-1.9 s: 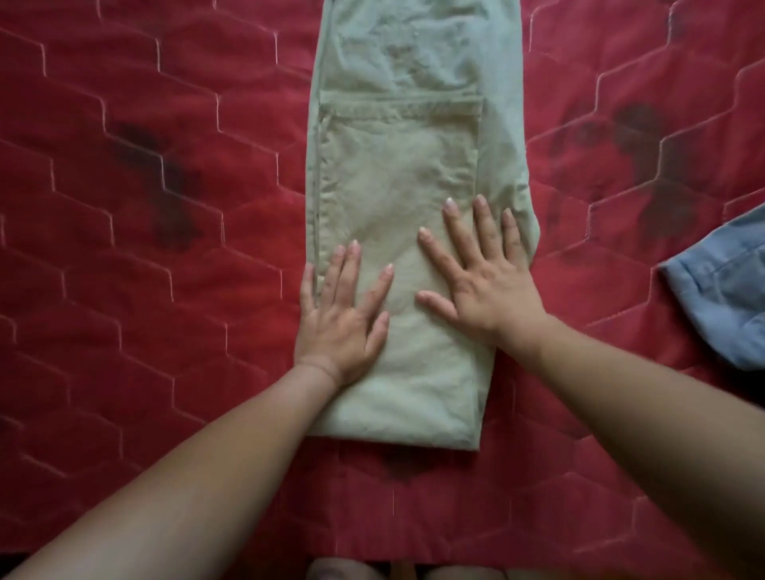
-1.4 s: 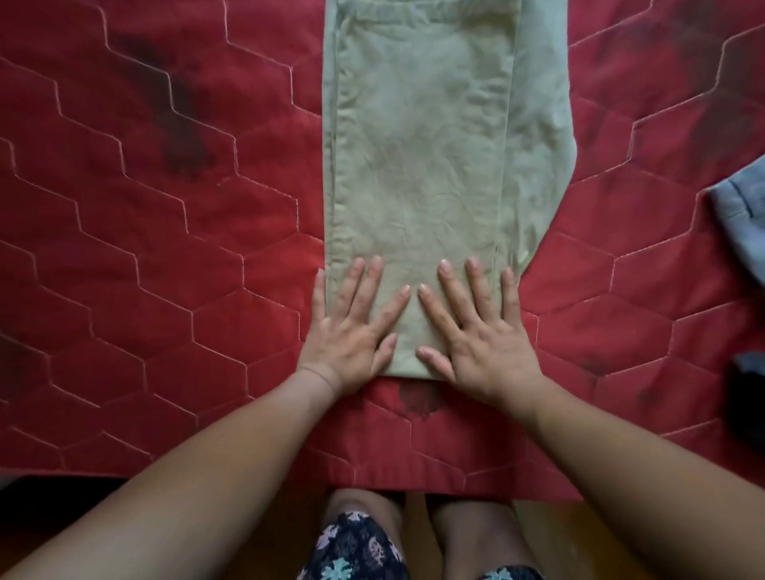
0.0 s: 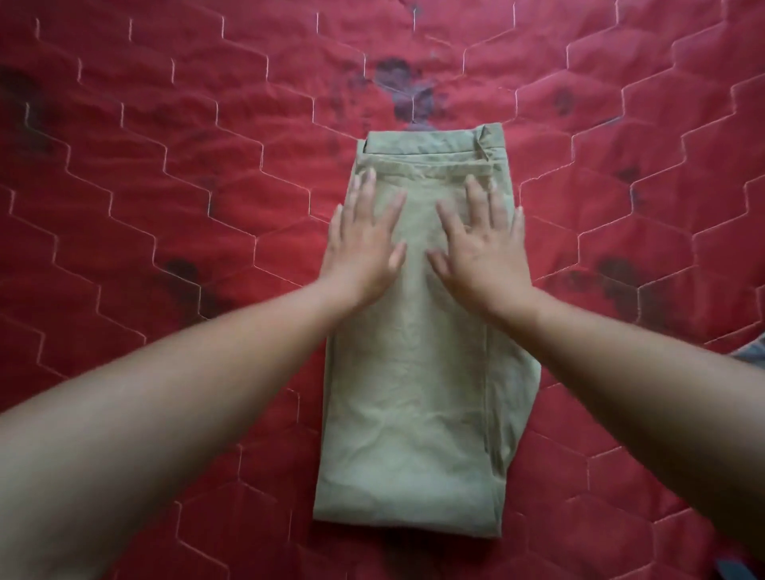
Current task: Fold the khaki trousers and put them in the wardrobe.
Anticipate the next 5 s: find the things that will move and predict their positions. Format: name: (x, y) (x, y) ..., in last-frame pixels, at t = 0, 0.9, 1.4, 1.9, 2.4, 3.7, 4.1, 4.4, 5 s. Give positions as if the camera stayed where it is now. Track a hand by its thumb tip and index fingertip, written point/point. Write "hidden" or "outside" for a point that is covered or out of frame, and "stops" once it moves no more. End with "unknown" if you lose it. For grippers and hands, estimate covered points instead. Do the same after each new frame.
khaki trousers: (424, 323) (423, 314) (419, 340) (430, 252) (425, 339) (420, 318) (420, 321) (422, 417) (445, 390)
left hand: (401, 242)/(395, 190) (393, 461)/(392, 407) (305, 470)/(345, 422) (340, 261)/(344, 265) (354, 392)/(362, 377) (396, 303)/(394, 250) (403, 267)/(400, 223) (394, 351)/(382, 304) (340, 375)/(350, 335)
right hand: (435, 249)/(449, 201) (405, 476)/(414, 418) (493, 489)/(463, 443) (502, 281)/(500, 266) (477, 422)/(467, 404) (429, 316)/(440, 262) (420, 272)/(432, 226) (435, 365)/(460, 316) (560, 389)/(560, 368)

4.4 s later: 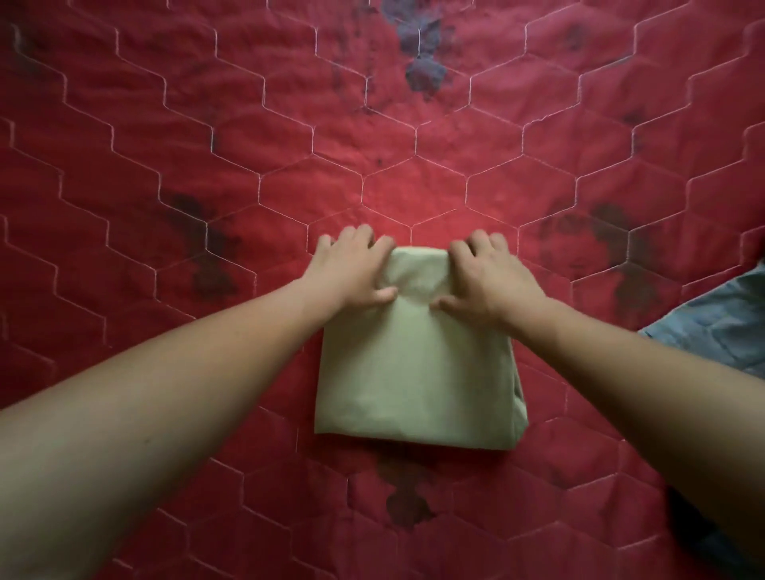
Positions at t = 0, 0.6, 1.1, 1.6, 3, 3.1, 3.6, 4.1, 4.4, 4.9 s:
khaki trousers: (418, 347) (468, 370) (420, 317) (413, 301) (400, 375) (381, 468) hidden hidden hidden hidden
left hand: (394, 287)/(383, 243) (347, 281)/(357, 246) (359, 377)/(368, 343) (393, 302)/(391, 258) (327, 334)/(337, 279) (292, 359)/(308, 278) unknown
right hand: (432, 300)/(457, 256) (543, 292)/(545, 271) (440, 417)/(446, 371) (403, 311)/(415, 264) (488, 345)/(473, 281) (511, 368)/(486, 273) unknown

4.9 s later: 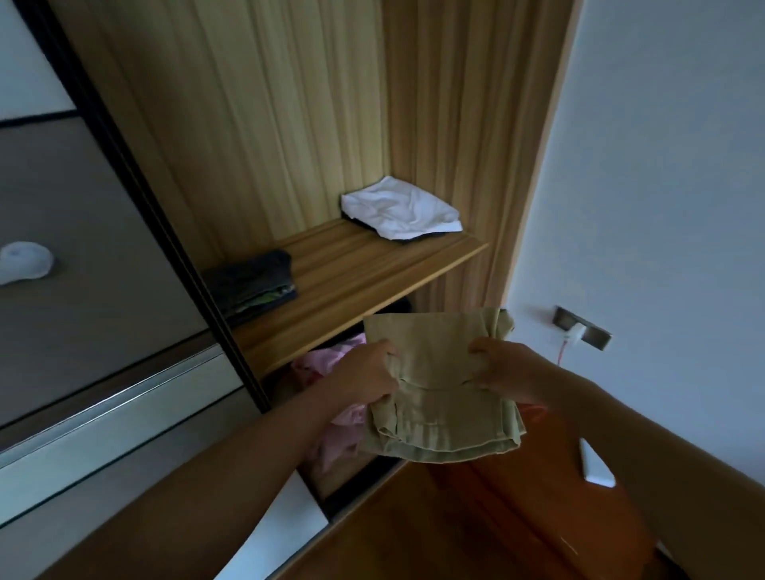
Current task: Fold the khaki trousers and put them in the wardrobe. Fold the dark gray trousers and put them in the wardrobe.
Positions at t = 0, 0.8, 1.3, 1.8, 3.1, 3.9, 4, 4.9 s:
khaki trousers: (439, 383) (331, 286) (276, 255) (258, 265) (267, 256) hidden hidden hidden
left hand: (392, 383)/(396, 353) (303, 304)/(292, 286) (239, 266)/(233, 257) (237, 270)/(224, 260) (304, 343)/(300, 347) outside outside unknown
right hand: (470, 379)/(468, 351) (354, 286)/(344, 272) (295, 248)/(288, 239) (260, 254)/(264, 249) (321, 311)/(314, 305) outside outside unknown

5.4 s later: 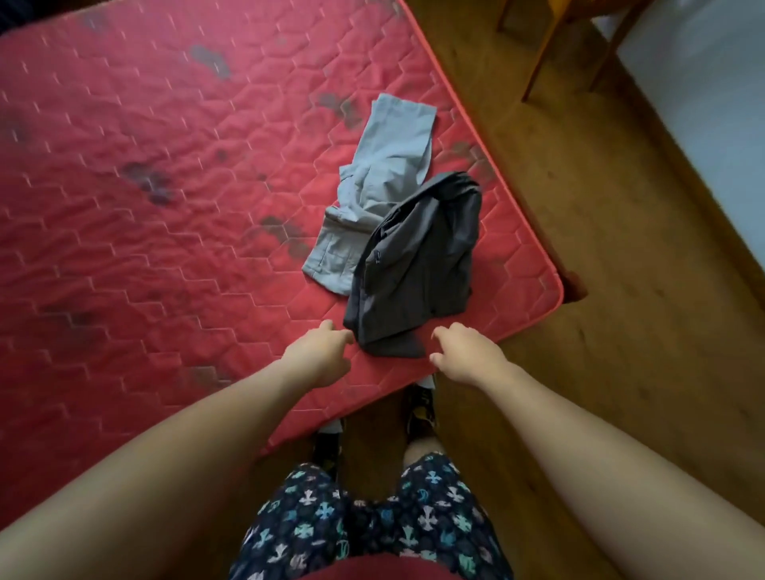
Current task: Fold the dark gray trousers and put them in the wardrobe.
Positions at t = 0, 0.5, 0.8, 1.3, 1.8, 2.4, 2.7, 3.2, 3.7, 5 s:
dark gray trousers: (415, 263) (422, 252) (420, 249) (356, 269) (228, 231) (41, 242) (32, 209) (15, 162) (69, 117) outside
left hand: (347, 362)/(354, 339) (378, 338)/(378, 319) (370, 315)/(378, 307) (319, 190)/(296, 154) outside unknown
right hand: (430, 353)/(436, 338) (453, 316)/(445, 306) (448, 304)/(440, 289) (336, 199)/(345, 198) unknown

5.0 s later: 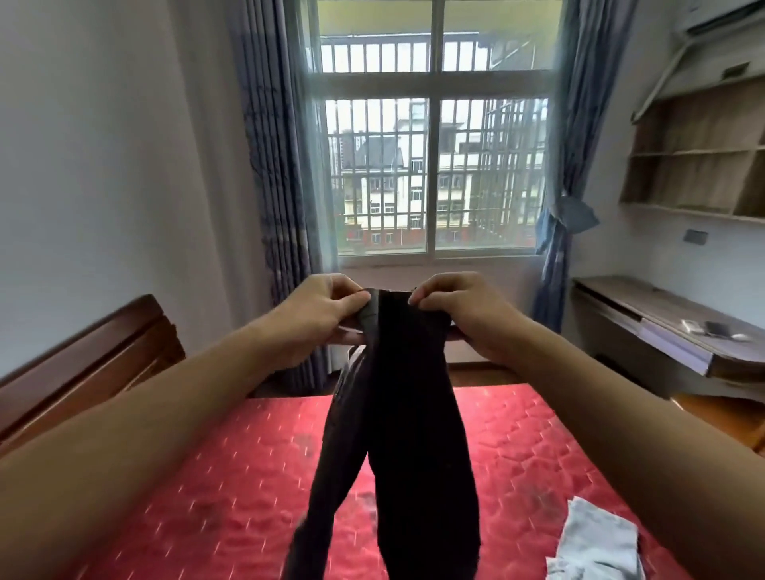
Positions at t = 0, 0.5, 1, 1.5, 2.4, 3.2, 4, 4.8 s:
dark gray trousers: (406, 431) (414, 455) (435, 439) (439, 408) (346, 386) (350, 374) (396, 385) (425, 398)
left hand: (366, 295)/(366, 305) (428, 341)/(417, 310) (370, 329)/(380, 301) (418, 279)/(413, 269) (344, 208)/(338, 225) (348, 198)/(342, 214) (327, 260)/(326, 246) (355, 282)/(362, 281)
right hand: (421, 305)/(412, 304) (455, 322)/(428, 312) (483, 304)/(489, 284) (428, 269)/(430, 262) (431, 381)/(427, 392) (425, 389)/(432, 401) (424, 244)/(417, 245) (458, 288)/(447, 287)

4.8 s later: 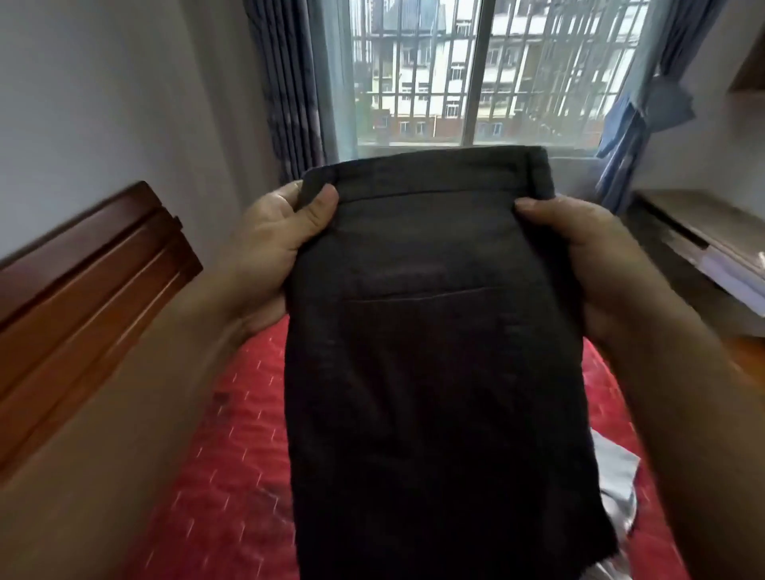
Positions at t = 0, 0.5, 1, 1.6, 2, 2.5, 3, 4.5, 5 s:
dark gray trousers: (436, 383) (394, 523) (390, 441) (391, 496) (391, 512) (388, 522) (387, 491) (388, 498) (400, 535)
left hand: (338, 193)/(357, 190) (359, 459)/(358, 451) (360, 354)/(352, 335) outside outside outside (358, 525)/(363, 522) (363, 509)/(359, 505) outside
right hand: (513, 213)/(496, 211) (448, 461)/(442, 449) (417, 368)/(428, 344) outside outside outside (413, 533)/(407, 519) (397, 508)/(397, 511) outside

